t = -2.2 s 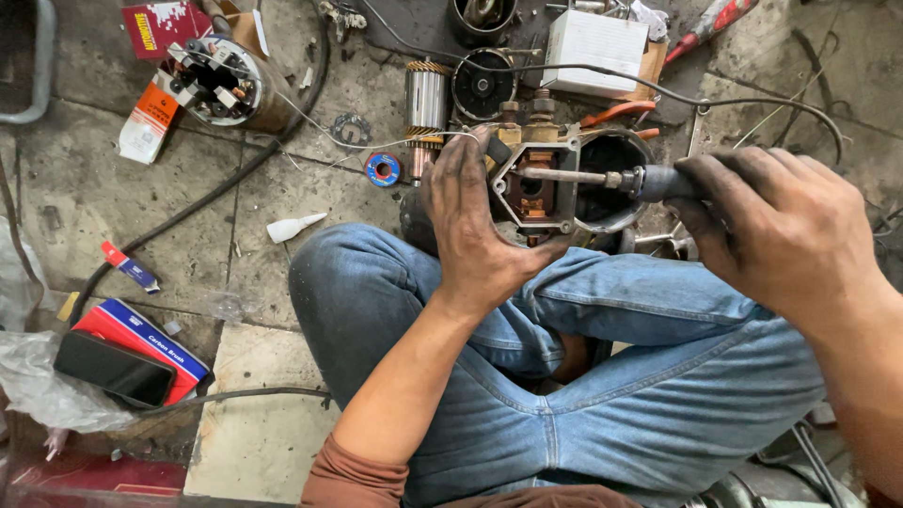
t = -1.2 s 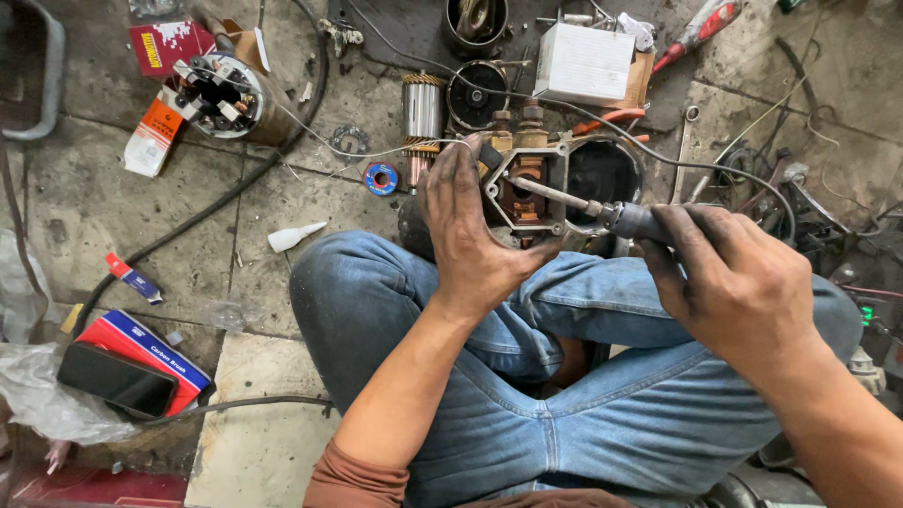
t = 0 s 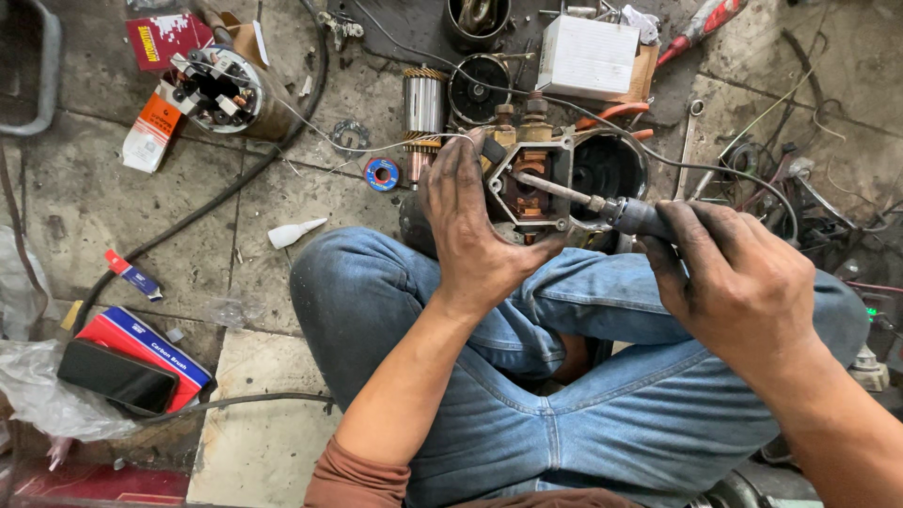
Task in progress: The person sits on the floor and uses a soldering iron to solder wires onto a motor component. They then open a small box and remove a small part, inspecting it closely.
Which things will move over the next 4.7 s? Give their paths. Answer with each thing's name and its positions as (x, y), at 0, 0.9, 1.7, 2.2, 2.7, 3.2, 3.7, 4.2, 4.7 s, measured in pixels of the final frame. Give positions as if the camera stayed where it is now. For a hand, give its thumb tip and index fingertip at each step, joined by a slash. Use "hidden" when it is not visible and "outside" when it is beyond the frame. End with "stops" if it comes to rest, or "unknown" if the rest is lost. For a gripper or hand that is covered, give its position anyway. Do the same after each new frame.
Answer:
soldering iron: (634, 216) (638, 217) (647, 202) (612, 187) (750, 148) outside (760, 104) (741, 101) (738, 96)
starter motor housing: (542, 186) (542, 188) (530, 174) (522, 161) (512, 158) (498, 161) (509, 157) stops
strand of solder wire: (353, 150) (353, 152) (343, 146) (316, 136) (319, 133) (320, 131) (313, 146) stops
left hand: (569, 236)/(475, 132) (573, 236)/(475, 134) (545, 226)/(447, 131) (413, 138)/(412, 131) (399, 133)/(415, 137) (397, 139)/(411, 146) (402, 129)/(417, 139) (413, 124)/(426, 135) (413, 124)/(423, 146)
right hand: (655, 242)/(672, 205) (655, 238)/(671, 202) (655, 234)/(678, 204) (611, 209)/(631, 178) (727, 178)/(730, 146) (833, 124)/(842, 117) (730, 83)/(727, 87) (728, 75)/(709, 95) (711, 77)/(718, 97)

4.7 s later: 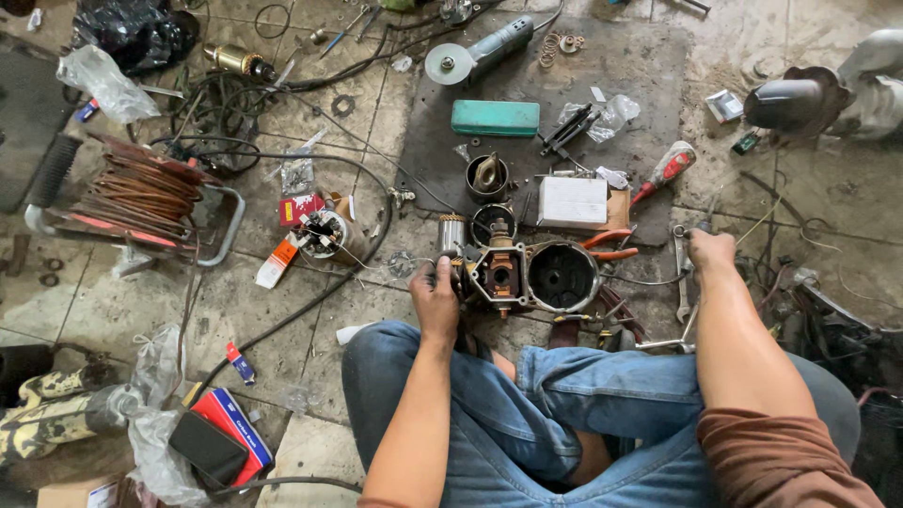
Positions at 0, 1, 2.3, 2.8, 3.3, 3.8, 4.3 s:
starter motor housing: (519, 277) (528, 282) (542, 284) (550, 284) (541, 284) (537, 283) (523, 269)
strand of solder wire: (378, 268) (389, 280) (393, 277) (398, 279) (395, 272) (391, 280) (399, 319)
left hand: (445, 256)/(453, 271) (461, 269)/(467, 272) (473, 274)/(477, 263) (481, 276)/(483, 264) (480, 272)/(478, 257) (481, 286)/(475, 276) (486, 326)/(487, 324)
right hand: (682, 214)/(697, 228) (586, 266)/(580, 243) (601, 264)/(593, 245) (607, 263)/(597, 245) (600, 265)/(591, 245) (606, 278)/(607, 251) (583, 211)/(558, 201)

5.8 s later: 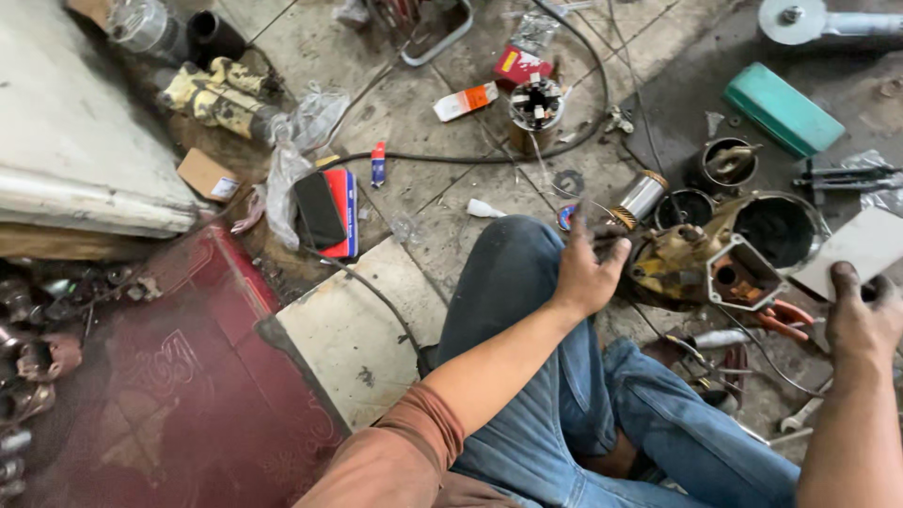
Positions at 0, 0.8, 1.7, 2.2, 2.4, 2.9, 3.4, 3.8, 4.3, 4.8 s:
white cardboard box: (855, 254) hidden hidden (783, 262) stops
small red carton: (523, 65) (523, 65) (473, 29) (584, 282) (597, 295) (498, 286) (510, 294) (512, 304) (508, 302) (517, 299)
crumpled white tube: (882, 200) (882, 200) (882, 200) (882, 200) (882, 200) (882, 200) (882, 200) (842, 263) outside (677, 430)
left hand: (628, 238)/(588, 190) (448, 94)/(431, 79) (487, 47)/outside (560, 318)/(565, 253) (563, 322)/(582, 264) (491, 321)/(469, 271) (500, 329)/(476, 274) (493, 334)/(477, 275) (501, 349)/(468, 273) (611, 416)/(622, 379)
right hand: (836, 256)/(865, 263) (866, 324)/(894, 316) (860, 413)/(888, 406) (840, 407)/(845, 391) (860, 426)/(866, 409) (752, 310)/(805, 283) (818, 271)/(897, 244) (825, 263)/(861, 265) (878, 308)/(888, 309) (655, 414)/(659, 399)

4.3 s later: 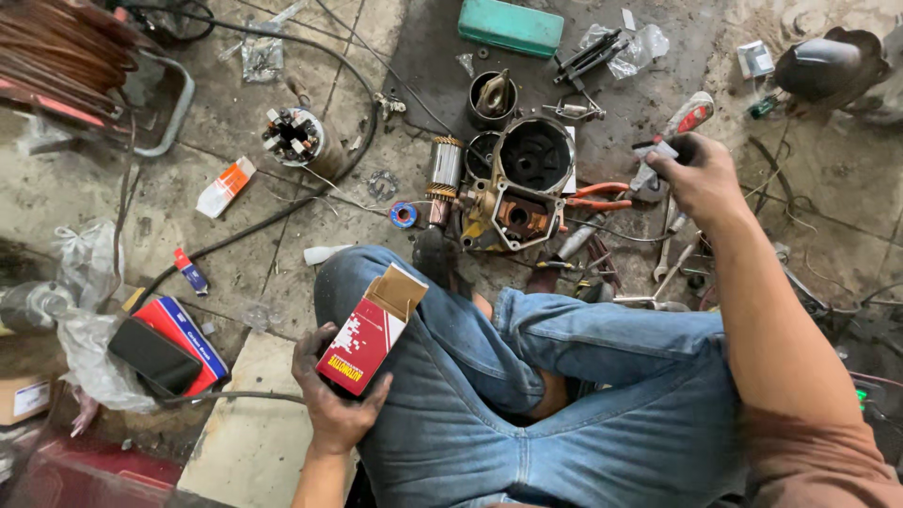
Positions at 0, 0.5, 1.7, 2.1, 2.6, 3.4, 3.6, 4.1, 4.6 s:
crumpled white tube: (655, 159) (530, 362) (524, 327) (534, 328) (531, 363) (538, 370) (538, 372) (541, 363) (531, 369)
left hand: (390, 377)/(311, 335) (497, 383)/(489, 346) (523, 338)/(522, 331) (533, 344)/(532, 337) (515, 363)/(509, 350) (519, 366)/(505, 364) (519, 371)/(509, 365) (520, 365)/(514, 358) (512, 356)/(501, 363)
right hand: (647, 155)/(655, 149) (537, 350)/(535, 334) (543, 348)/(540, 340) (543, 351)/(538, 324) (539, 363)/(523, 362) (530, 380)/(523, 369) (529, 385)/(523, 365) (536, 379)/(533, 357) (523, 386)/(521, 363)

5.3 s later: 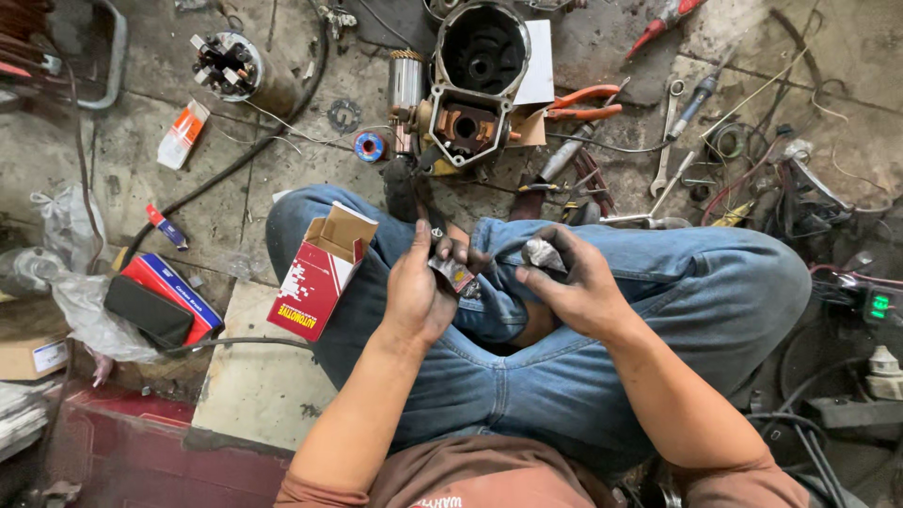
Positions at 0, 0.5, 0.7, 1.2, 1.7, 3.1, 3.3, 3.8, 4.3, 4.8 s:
crumpled white tube: (543, 255) (545, 251) (574, 223) (505, 270) (469, 285) (352, 326) (337, 321) (363, 322) stops
small tube with colored label: (454, 275) (466, 275) (479, 267) hidden hidden hidden hidden hidden hidden hidden
left hand: (417, 222)/(440, 255) (450, 223)/(466, 236) (466, 231)/(476, 226) (498, 290)/(496, 277) (469, 316)/(463, 311) (346, 351)/(347, 351) (334, 344)/(337, 336) (354, 340)/(355, 332) (351, 342)/(355, 333) (358, 341)/(362, 346)
right hand: (521, 272)/(531, 260) (513, 258)/(514, 244) (547, 231)/(548, 205) (508, 257)/(498, 236) (488, 311)/(488, 310) (374, 341)/(365, 343) (364, 336)/(349, 327) (386, 332)/(374, 331) (377, 336)/(379, 328) (377, 344)/(378, 340)

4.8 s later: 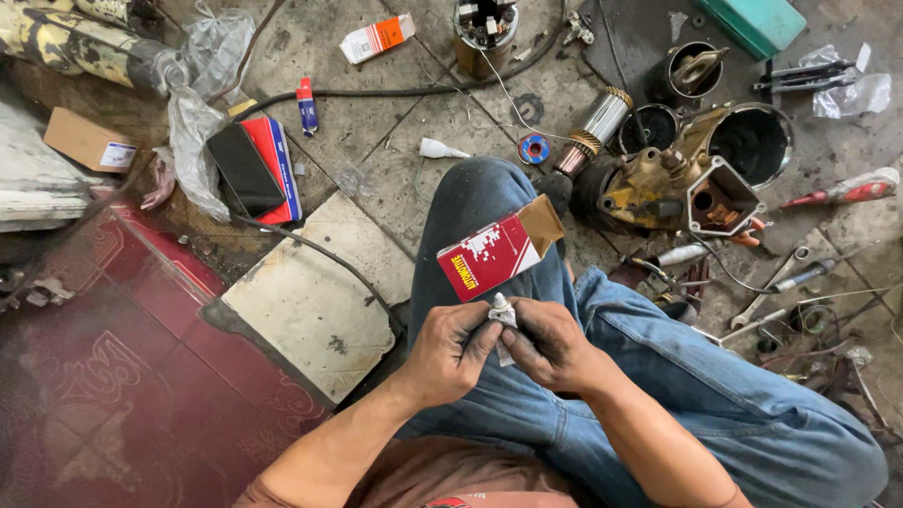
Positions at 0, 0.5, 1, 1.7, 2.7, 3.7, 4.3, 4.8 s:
crumpled white tube: (502, 313) (543, 283) (520, 278) (521, 276) (522, 276) (529, 272) (534, 271) (539, 272)
left hand: (502, 324)/(495, 329) (488, 329)/(475, 304) (487, 300)/(461, 242) (486, 303)/(460, 246) stops
right hand: (503, 333)/(504, 330) (542, 296)/(536, 284) (518, 286)/(524, 291) (517, 283)/(520, 287) (520, 284)/(521, 287) (528, 289)/(539, 281) (529, 281)/(542, 283) (532, 281)/(546, 285)

